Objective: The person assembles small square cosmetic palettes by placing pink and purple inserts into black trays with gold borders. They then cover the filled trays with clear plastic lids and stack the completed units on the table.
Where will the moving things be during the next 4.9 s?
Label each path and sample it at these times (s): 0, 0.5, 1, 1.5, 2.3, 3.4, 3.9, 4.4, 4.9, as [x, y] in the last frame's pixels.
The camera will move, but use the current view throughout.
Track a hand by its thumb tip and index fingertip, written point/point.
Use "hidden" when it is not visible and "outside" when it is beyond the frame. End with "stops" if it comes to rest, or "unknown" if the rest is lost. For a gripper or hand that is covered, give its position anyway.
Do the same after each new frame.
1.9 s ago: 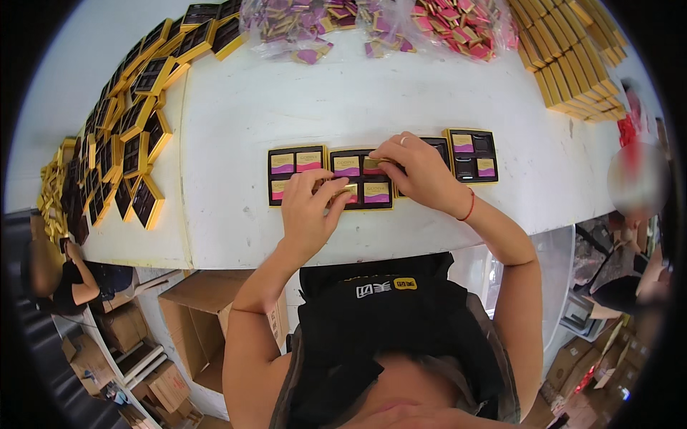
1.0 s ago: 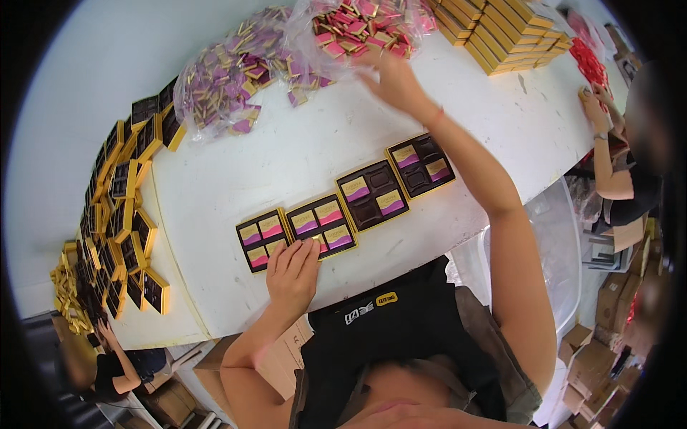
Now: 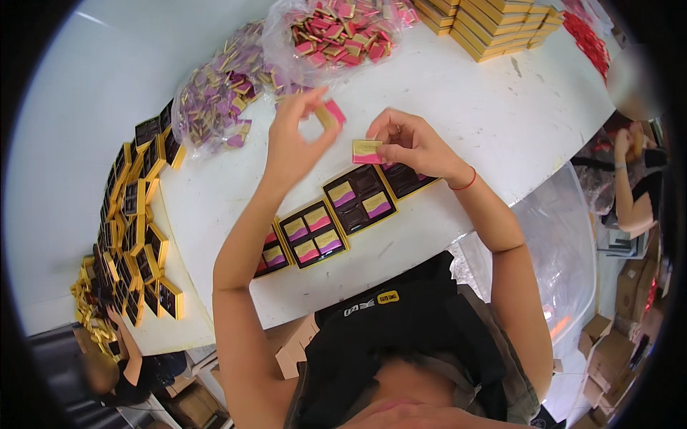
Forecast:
pink and gold square insert: [367, 151] [362, 181] [365, 185] [364, 185] [371, 183] stops
pink and gold square insert: [330, 114] [341, 210] [343, 213] [359, 215] [364, 218] stops
pink and gold square insert: hidden hidden hidden hidden [352, 51] [418, 141] [412, 144] [429, 128] [419, 145]
pink and gold square insert: hidden hidden hidden hidden hidden [409, 163] [410, 173] [412, 175] [412, 179]
left hand: [336, 125]/[325, 89] [348, 221]/[349, 197] [346, 225]/[343, 196] [359, 246]/[357, 213] [337, 50]/[326, 42] [400, 201]/[414, 172] [404, 221]/[416, 180] [400, 217]/[412, 178] [404, 201]/[412, 180]
right hand: [380, 151]/[369, 145] [378, 178]/[371, 172] [377, 180]/[372, 175] [377, 182]/[369, 176] [349, 65]/[353, 57] [429, 159]/[417, 148] [429, 171]/[415, 151] [440, 135]/[430, 128] [429, 143]/[416, 135]

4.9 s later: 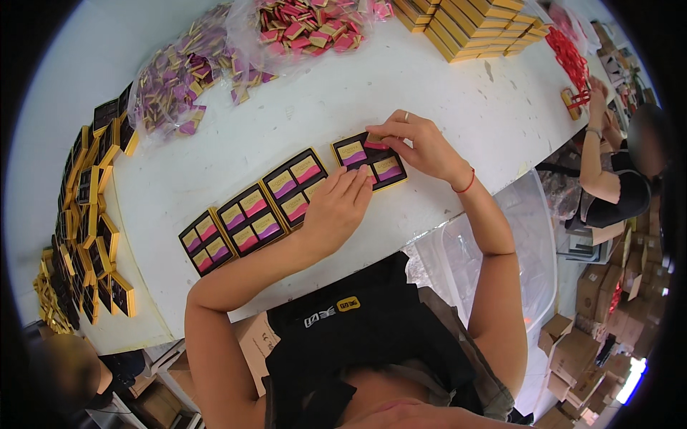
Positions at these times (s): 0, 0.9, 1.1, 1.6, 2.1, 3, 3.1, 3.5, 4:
pink and gold square insert: [367, 176] [366, 178] [366, 178] [366, 178] [366, 178] [366, 178] [366, 178] [366, 178] [385, 154]
black tray with gold border: [369, 161] [369, 161] [369, 161] [369, 161] [369, 161] [369, 161] [369, 161] [369, 161] [390, 142]
clear plastic lid: hidden hidden hidden hidden [359, 265] [395, 155] [391, 155] [375, 157] [396, 139]
clear plastic lid: hidden hidden hidden hidden [320, 286] [329, 195] [331, 192] [326, 192] [333, 187]
left hand: [357, 199]/[367, 177] [294, 215]/[278, 166] [294, 227]/[282, 177] [276, 261]/[265, 229] [363, 319]/[318, 224] [337, 226]/[319, 160] [340, 228]/[322, 161] [338, 225]/[319, 161] [354, 224]/[323, 152]
right hand: [388, 140]/[375, 130] [493, 215]/[497, 216] [459, 229]/[462, 237] [477, 230]/[484, 230] [383, 254]/[364, 220] [412, 187]/[392, 130] [407, 188]/[380, 133] [390, 189]/[350, 143] [398, 185]/[380, 121]

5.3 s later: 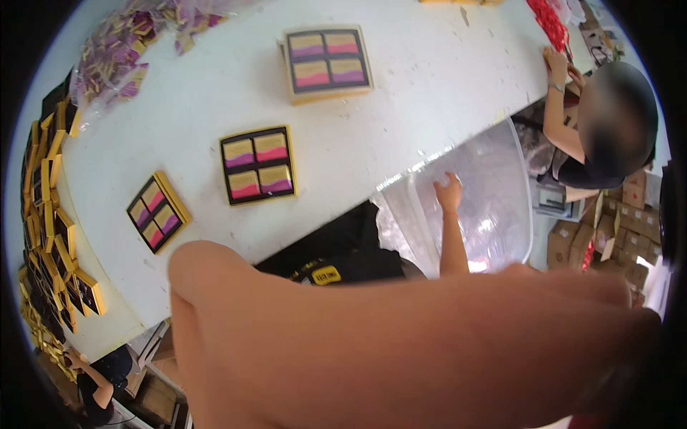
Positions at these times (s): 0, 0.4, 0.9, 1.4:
clear plastic lid: hidden hidden [272, 159] [265, 172]
right hand: [435, 182]/[446, 173] [485, 176]/[494, 171] [307, 142]/[315, 112] [280, 176]/[288, 123]

